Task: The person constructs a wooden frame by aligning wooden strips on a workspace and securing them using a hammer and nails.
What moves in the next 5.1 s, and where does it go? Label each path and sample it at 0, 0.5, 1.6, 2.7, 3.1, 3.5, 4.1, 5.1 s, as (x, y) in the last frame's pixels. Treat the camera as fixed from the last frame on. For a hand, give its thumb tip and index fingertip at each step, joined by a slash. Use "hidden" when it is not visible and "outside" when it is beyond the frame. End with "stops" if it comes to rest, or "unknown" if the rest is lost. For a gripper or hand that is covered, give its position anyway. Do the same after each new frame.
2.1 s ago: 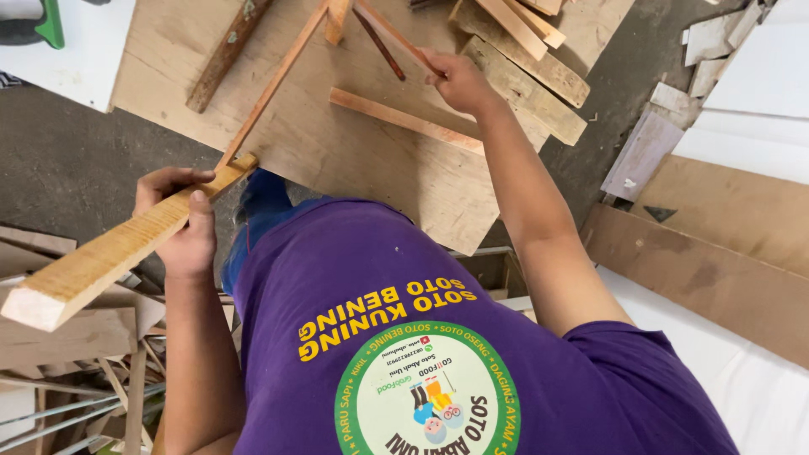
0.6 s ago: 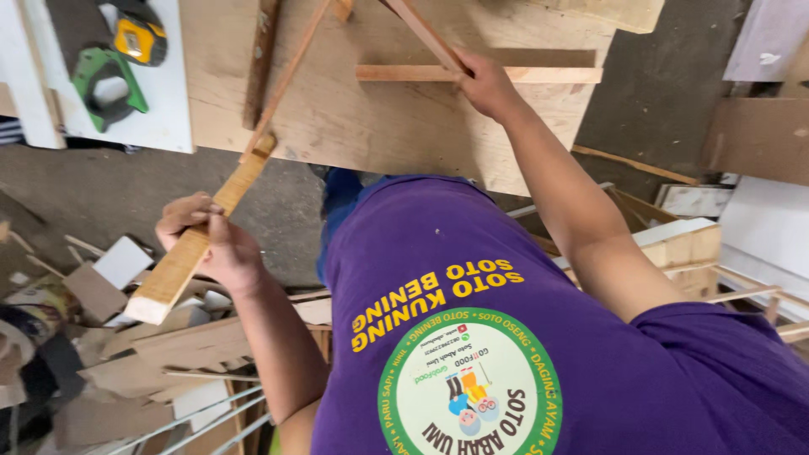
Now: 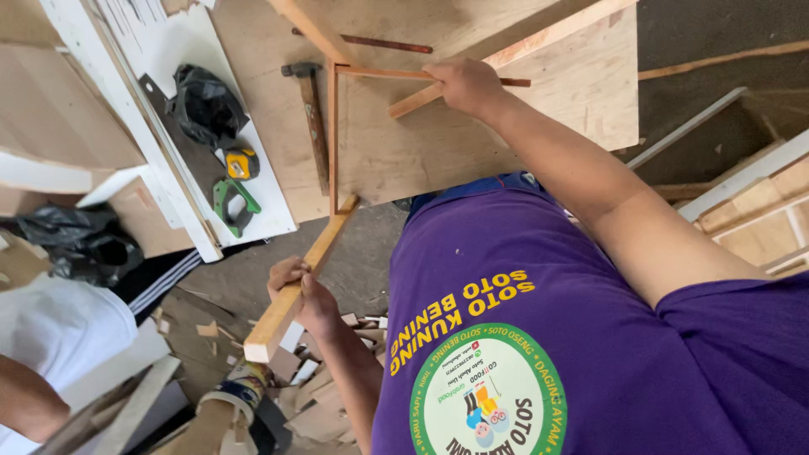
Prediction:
wooden frame of two battens joined by a crosspiece: (332, 145) (337, 146) (318, 165) (359, 172) (320, 210) (321, 260) (345, 159) (303, 109)
thin flat wooden strip: (427, 76) (428, 81) (420, 92) (450, 127) (455, 139) (459, 163) (460, 125) (434, 125)
left hand: (308, 274)/(298, 276) (301, 321)/(286, 281) (333, 99)/(321, 68) (384, 145)/(376, 141) (393, 163)/(389, 169) (390, 198)/(385, 207) (403, 141)/(402, 143) (322, 107)/(318, 107)
right hand: (437, 78)/(424, 68) (435, 88)/(427, 77) (424, 99)/(414, 86) (458, 122)/(438, 114) (466, 151)/(444, 132) (460, 138)/(443, 115) (473, 129)/(443, 127) (462, 134)/(430, 125)

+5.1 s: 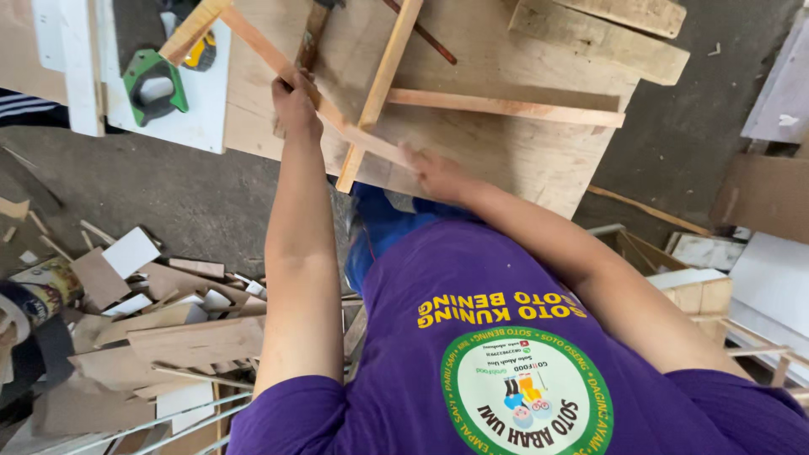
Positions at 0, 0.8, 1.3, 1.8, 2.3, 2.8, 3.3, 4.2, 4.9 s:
wooden frame of two battens joined by a crosspiece: (281, 66) (309, 76) (341, 122) (381, 125) (355, 121) (330, 114) (310, 109) (368, 111) (370, 108)
thin flat wooden strip: (402, 157) (445, 65) (402, 121) (427, 112) (420, 150) (400, 149) (403, 153) (407, 157) (371, 188)
left hand: (302, 76)/(297, 73) (331, 95)/(327, 82) (339, 112)/(344, 116) (379, 132)/(368, 124) (354, 131)/(353, 111) (350, 131)/(341, 117) (341, 128)/(337, 115) (344, 129)/(333, 119) (335, 136)/(331, 124)
right hand: (420, 178)/(398, 155) (447, 93)/(453, 88) (365, 101)/(391, 100) (410, 120)/(432, 114) (412, 157)/(405, 128) (403, 158)/(392, 133) (394, 160)/(388, 133) (417, 173)/(412, 136) (346, 145)/(314, 112)

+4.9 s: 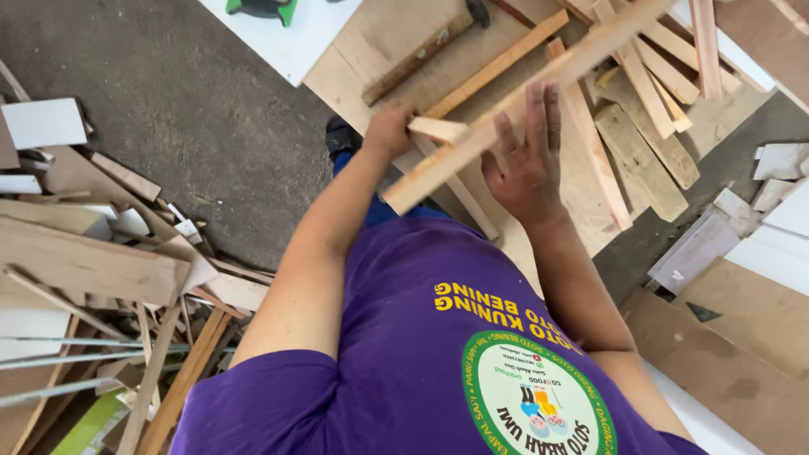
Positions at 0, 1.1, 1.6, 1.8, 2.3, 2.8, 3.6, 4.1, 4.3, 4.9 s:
wooden frame of two battens joined by a crosspiece: (487, 126) (446, 189) (454, 207) (459, 208) (464, 205) (449, 166) (353, 55) (326, 68) (322, 64) (310, 67)
right hand: (483, 148)/(505, 111) (484, 191)/(474, 162) (484, 209)/(483, 183) (485, 209)/(482, 182) (493, 207)/(489, 179) (489, 156)/(503, 132) (411, 67)/(398, 42) (365, 83)/(350, 68) (355, 89)/(338, 71) (364, 101)/(368, 83)

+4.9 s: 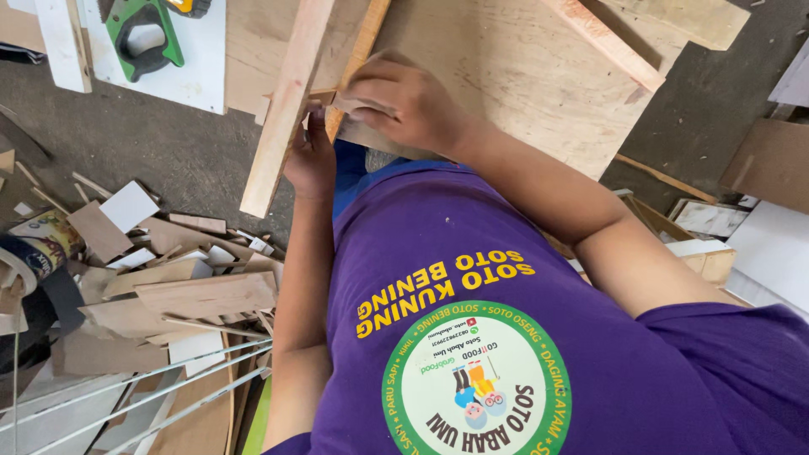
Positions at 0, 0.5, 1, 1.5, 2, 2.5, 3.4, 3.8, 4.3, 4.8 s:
wooden frame of two battens joined by a crosspiece: (292, 91) (290, 104) (315, 111) (319, 115) (309, 118) (323, 117) (300, 104) (299, 101) (339, 119) (395, 127)
thin flat wooden strip: hidden hidden (399, 133) (374, 122) (363, 115) (353, 108) (378, 109) (374, 109) (378, 112) (403, 119)
left hand: (317, 107)/(313, 103) (316, 109)/(306, 95) (317, 110)/(299, 92) (334, 98)/(314, 79) (336, 88)/(323, 68) (342, 94)/(332, 74) (348, 106)/(336, 88) (344, 100)/(330, 84) (342, 94)/(331, 81) (346, 103)/(335, 90)
right hand: (355, 110)/(348, 91) (315, 115)/(315, 101) (352, 89)/(354, 84) (356, 115)/(351, 107) (350, 92)/(349, 83) (347, 99)/(347, 89) (379, 116)/(385, 112) (377, 115)/(383, 111) (374, 109)/(379, 103) (344, 103)/(343, 92)

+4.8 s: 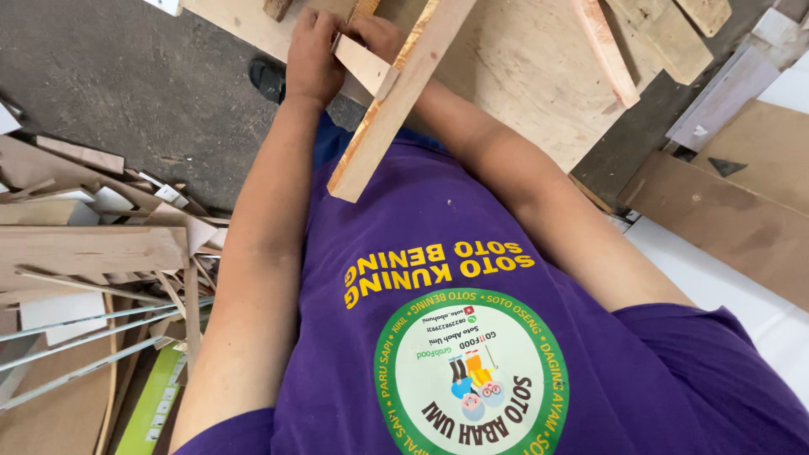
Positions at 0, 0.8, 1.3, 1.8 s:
wooden frame of two battens joined by a crosspiece: (398, 88) (342, 85) (331, 90) (352, 112)
thin flat wooden strip: (401, 84) (441, 105) (449, 101) (455, 105)
left hand: (349, 46)/(341, 27) (350, 45)/(339, 29) (361, 41)/(347, 22) (329, 17)/(326, 33)
right hand: (343, 47)/(344, 33) (344, 44)/(350, 27) (347, 50)/(352, 35) (373, 79)/(365, 77)

